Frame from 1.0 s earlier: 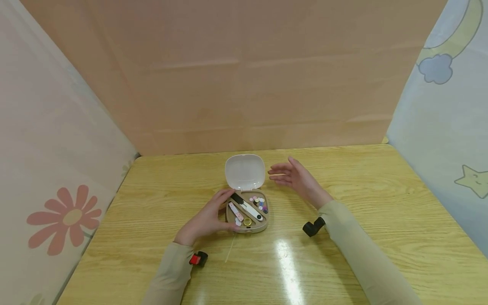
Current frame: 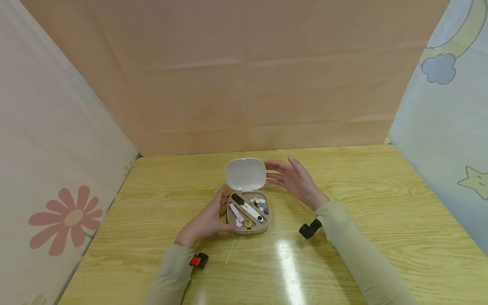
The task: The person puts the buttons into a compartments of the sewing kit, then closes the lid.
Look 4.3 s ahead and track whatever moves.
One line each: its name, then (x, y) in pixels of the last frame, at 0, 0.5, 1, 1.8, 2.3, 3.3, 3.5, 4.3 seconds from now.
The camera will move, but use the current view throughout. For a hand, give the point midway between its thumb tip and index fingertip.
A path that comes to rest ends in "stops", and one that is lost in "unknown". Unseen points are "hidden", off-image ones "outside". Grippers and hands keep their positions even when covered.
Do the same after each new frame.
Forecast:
right hand: (281, 161) (282, 164) (283, 168) (280, 176) (281, 177) (259, 205) (255, 212) (251, 220)

